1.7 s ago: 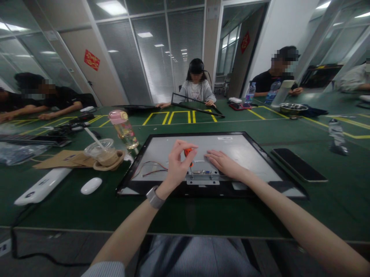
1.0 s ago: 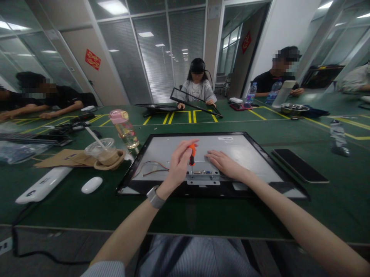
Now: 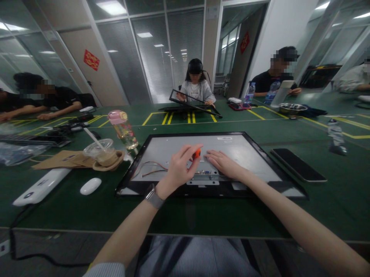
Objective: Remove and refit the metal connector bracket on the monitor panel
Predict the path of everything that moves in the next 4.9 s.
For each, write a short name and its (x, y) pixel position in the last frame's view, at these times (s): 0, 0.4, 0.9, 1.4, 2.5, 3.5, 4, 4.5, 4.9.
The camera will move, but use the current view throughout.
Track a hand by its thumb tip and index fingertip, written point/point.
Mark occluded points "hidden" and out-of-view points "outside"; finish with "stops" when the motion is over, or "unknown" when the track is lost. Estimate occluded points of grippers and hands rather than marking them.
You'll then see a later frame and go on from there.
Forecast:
left hand: (198, 157)/(203, 146) (196, 157)/(202, 146) (197, 154)/(200, 142) (195, 152)/(200, 144) (189, 147)/(196, 143) (189, 148)/(198, 145) (190, 147)/(196, 146) (194, 149)/(196, 147) (193, 148)/(195, 149)

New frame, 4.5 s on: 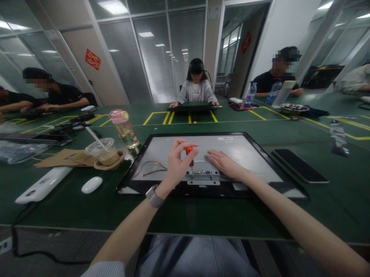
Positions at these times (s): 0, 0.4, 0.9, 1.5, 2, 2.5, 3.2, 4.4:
left hand: (195, 148)/(197, 146) (194, 148)/(196, 148) (185, 143)/(193, 143) (190, 146)/(198, 141) (190, 147)/(199, 143) (190, 147)/(199, 146) (197, 150)/(198, 151) (193, 149)/(198, 143)

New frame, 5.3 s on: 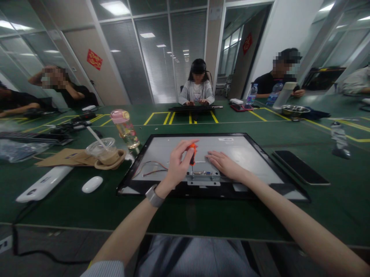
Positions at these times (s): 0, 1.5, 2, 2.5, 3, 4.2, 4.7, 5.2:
left hand: (193, 149)/(199, 142) (198, 155)/(202, 145) (199, 155)/(202, 146) (196, 154)/(202, 144) (195, 154)/(202, 145) (198, 156)/(202, 146) (198, 156)/(202, 144) (201, 156)/(199, 144)

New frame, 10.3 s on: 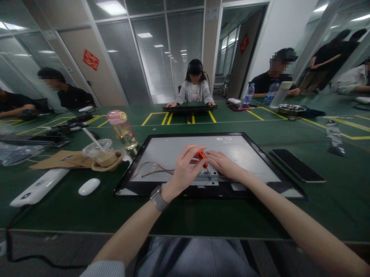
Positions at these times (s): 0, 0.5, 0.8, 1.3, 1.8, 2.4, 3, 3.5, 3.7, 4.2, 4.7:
left hand: (208, 160)/(206, 149) (208, 160)/(206, 149) (207, 156)/(211, 143) (209, 154)/(218, 144) (205, 152)/(213, 147) (201, 152)/(208, 147) (201, 152)/(207, 147) (201, 152)/(204, 148) (198, 151)/(206, 143) (201, 154)/(208, 145) (206, 157)/(210, 149)

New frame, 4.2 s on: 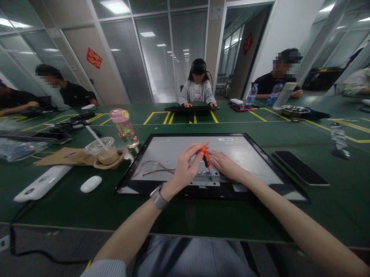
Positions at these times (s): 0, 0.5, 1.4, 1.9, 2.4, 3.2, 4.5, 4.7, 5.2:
left hand: (203, 154)/(211, 145) (208, 157)/(213, 149) (204, 155)/(212, 147) (203, 153)/(207, 146) (209, 160)/(212, 151) (203, 154)/(208, 146) (201, 150)/(203, 147) (197, 147)/(202, 147) (201, 149)/(206, 149)

